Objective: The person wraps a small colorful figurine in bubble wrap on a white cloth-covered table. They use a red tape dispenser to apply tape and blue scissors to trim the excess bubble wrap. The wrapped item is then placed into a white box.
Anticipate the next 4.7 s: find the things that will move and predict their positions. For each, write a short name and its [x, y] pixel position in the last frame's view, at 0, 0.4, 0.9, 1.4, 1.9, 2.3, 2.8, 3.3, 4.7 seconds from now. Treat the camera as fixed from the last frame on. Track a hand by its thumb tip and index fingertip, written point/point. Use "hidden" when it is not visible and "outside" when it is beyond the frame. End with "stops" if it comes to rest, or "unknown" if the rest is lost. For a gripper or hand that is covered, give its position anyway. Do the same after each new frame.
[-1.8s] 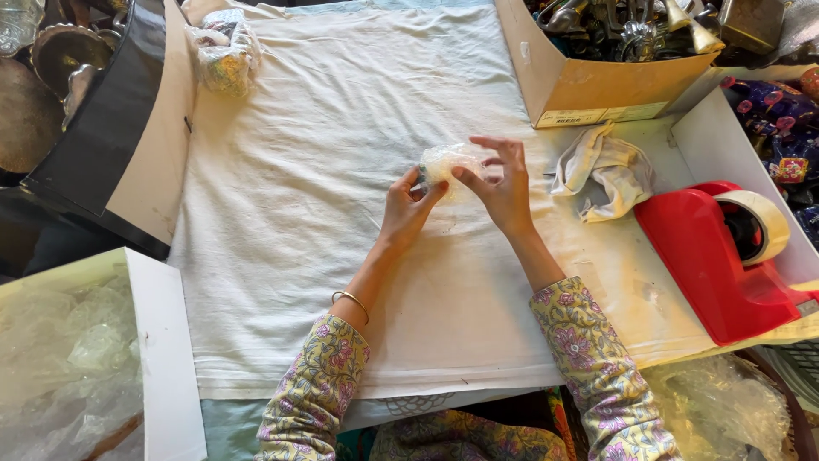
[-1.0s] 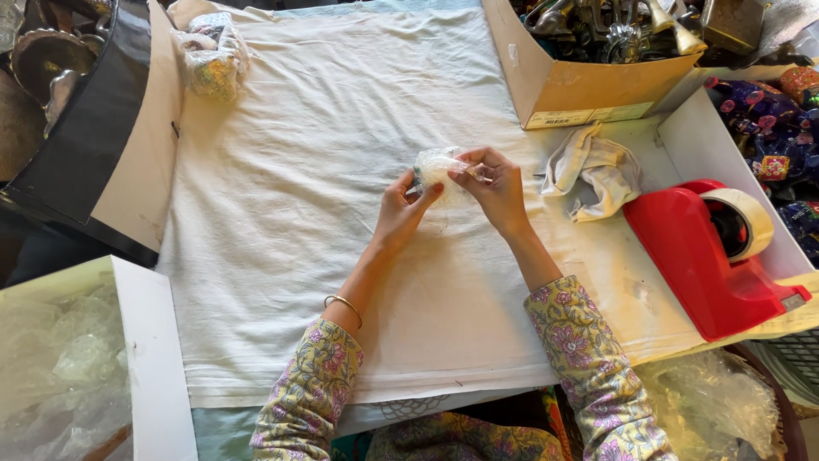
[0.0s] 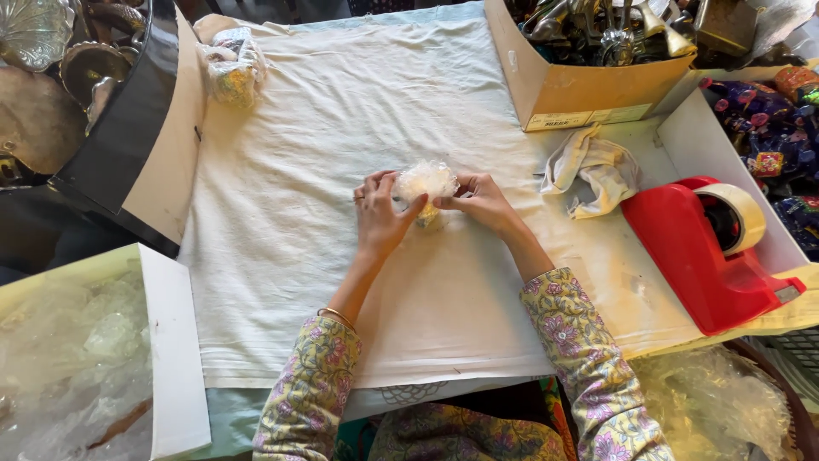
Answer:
bubble-wrapped colorful figurine: [425, 191] [420, 193] [417, 192] [416, 192] [418, 193] [409, 195] [412, 196] [416, 195] [406, 203]
blue-handled scissors: hidden [538, 177] [538, 177] [569, 176] [527, 200] [535, 205] [475, 219] [456, 212] [444, 204]
crumpled off-white rag: [591, 172] [591, 172] [584, 168] [627, 123] [619, 137] stops
left hand: [424, 200]/[393, 175] [424, 202]/[397, 156] [420, 202]/[396, 162] [418, 200]/[395, 162] [419, 201]/[395, 160] [411, 203]/[397, 164] [413, 203]/[398, 165] [417, 204]/[395, 163] [399, 180]/[402, 158]
right hand: [435, 204]/[434, 194] [434, 204]/[436, 202] [546, 179]/[568, 143] [600, 162]/[589, 149] [549, 203]/[557, 185] [552, 233]/[573, 209] [486, 258]/[505, 230] [471, 241]/[488, 226] [447, 228]/[476, 218]

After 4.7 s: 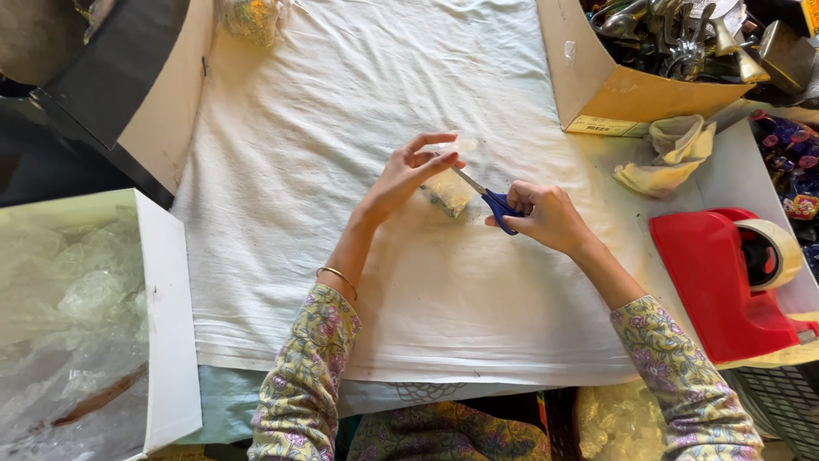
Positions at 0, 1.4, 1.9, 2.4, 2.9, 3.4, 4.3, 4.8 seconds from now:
bubble-wrapped colorful figurine: [448, 187] [468, 200] [463, 195] [475, 192] [471, 186] [473, 188] [479, 191] [478, 198]
blue-handled scissors: [486, 195] [570, 183] [572, 191] stops
bubble wrap offcut: [444, 149] [400, 134] hidden hidden hidden hidden hidden hidden
left hand: [453, 162]/[455, 137] [381, 155]/[381, 136] [87, 303]/[23, 316] [459, 213]/[465, 155] [459, 204]/[459, 145] [461, 206]/[454, 147] [462, 182]/[459, 179] [464, 185]/[459, 187]
right hand: [489, 221]/[521, 215] [560, 189]/[575, 178] [445, 202]/[463, 159] [459, 208]/[479, 156] [470, 203]/[473, 188] [476, 191]/[472, 167] [471, 189]/[471, 173] [485, 174]/[478, 182]

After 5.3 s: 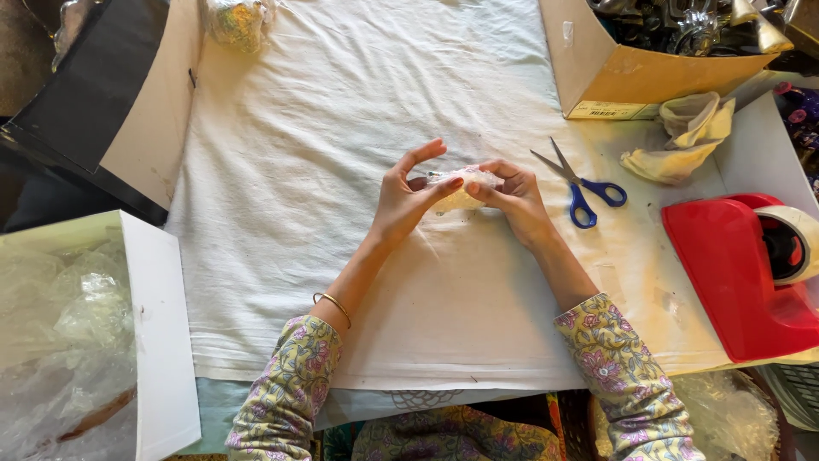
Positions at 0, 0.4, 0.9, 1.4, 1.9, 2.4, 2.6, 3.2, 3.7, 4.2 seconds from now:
bubble-wrapped colorful figurine: [461, 190] [458, 187] [463, 191] [464, 197] [456, 186] [458, 189] [459, 188] [460, 188] [460, 187] [439, 184]
strip of clear tape: hidden hidden hidden hidden hidden hidden outside outside [818, 351] outside
left hand: [454, 180]/[446, 152] [449, 175]/[457, 166] [458, 183]/[464, 173] [438, 190]/[440, 185] [432, 172]/[434, 167] [432, 175]/[435, 170] [433, 176]/[435, 170] [433, 174]/[435, 169] [432, 173]/[434, 167] [425, 171]/[427, 170]
right hand: [473, 186]/[471, 174] [469, 184]/[462, 170] [472, 178]/[472, 181] [496, 203]/[505, 185] outside outside outside outside outside outside

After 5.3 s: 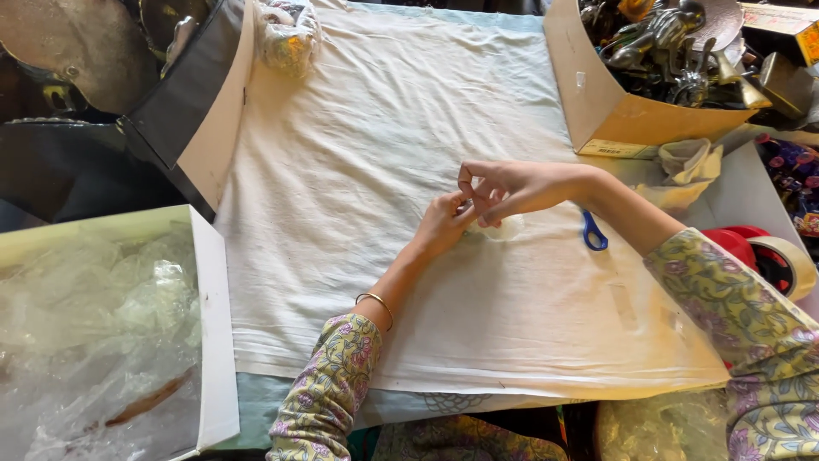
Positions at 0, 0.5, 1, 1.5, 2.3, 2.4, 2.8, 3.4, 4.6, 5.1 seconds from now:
strip of clear tape: [476, 205] [487, 202] [496, 199] [495, 197] [492, 201] [495, 201] [496, 200] [498, 204] stops
left hand: [483, 205]/[480, 206] [488, 206]/[485, 198] [494, 206]/[490, 205] [492, 205]/[489, 206] [492, 204]/[487, 204] [493, 204]/[488, 206] [493, 206]/[489, 209] [496, 229]/[496, 207] [494, 236]/[498, 193] [493, 235]/[499, 209]
right hand: [485, 222]/[472, 201] [488, 217]/[484, 197] [497, 212]/[494, 191] [495, 209]/[493, 186] [496, 210]/[491, 190] [497, 209]/[493, 189] [498, 211]/[499, 189] [495, 218]/[500, 185] [502, 212]/[508, 198] [502, 211]/[510, 194]

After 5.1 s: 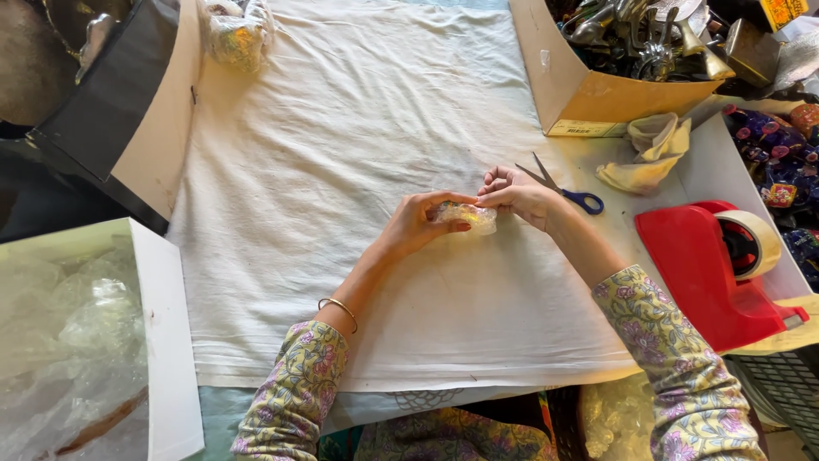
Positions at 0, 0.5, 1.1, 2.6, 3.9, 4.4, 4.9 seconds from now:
bubble-wrapped colorful figurine: [466, 219] [460, 206] [463, 206] [464, 189] [472, 179] [469, 180] [462, 206]
left hand: [468, 228]/[473, 201] [462, 216]/[465, 191] [463, 218]/[466, 195] [458, 208]/[457, 190] [453, 200]/[456, 187] [450, 196]/[451, 187] [456, 203]/[454, 192]
right hand: [479, 202]/[487, 184] [484, 193]/[481, 187] [473, 222]/[475, 203] [480, 203]/[479, 177] [478, 200]/[481, 194] [477, 197]/[473, 183] [480, 194]/[472, 186]

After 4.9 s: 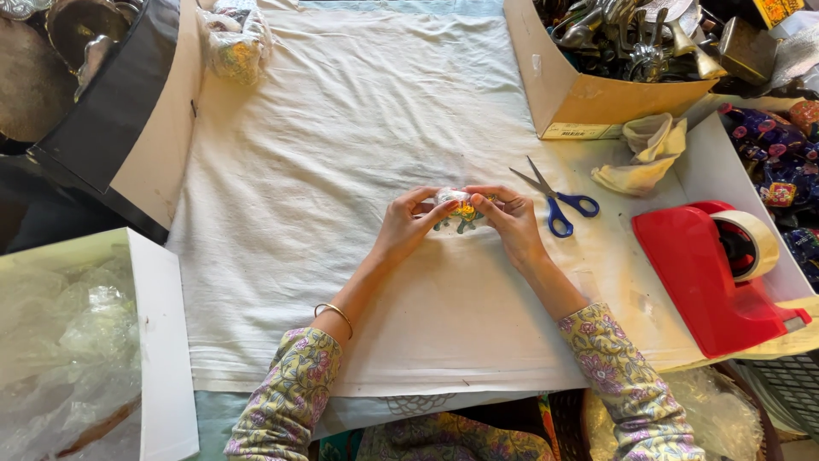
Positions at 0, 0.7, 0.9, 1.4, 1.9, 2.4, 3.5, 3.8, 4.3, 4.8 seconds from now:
bubble-wrapped colorful figurine: [458, 210] [455, 203] [453, 202] [455, 196] [327, 132] [253, 57] [250, 49] stops
left hand: [451, 207]/[450, 197] [442, 197]/[445, 185] [442, 197]/[445, 186] [451, 207]/[448, 183] [332, 138]/[317, 123] [261, 63]/[242, 62] [301, 46]/[248, 50] [467, 175]/[436, 135] [535, 436]/[564, 393] [472, 230]/[450, 187]
right hand: [475, 198]/[467, 190] [480, 189]/[472, 186] [480, 189]/[471, 185] [491, 183]/[479, 178] [491, 191]/[482, 184] [475, 202]/[473, 188] [474, 197]/[472, 187] [516, 168]/[498, 170] [525, 170]/[497, 177] [525, 171]/[498, 182]

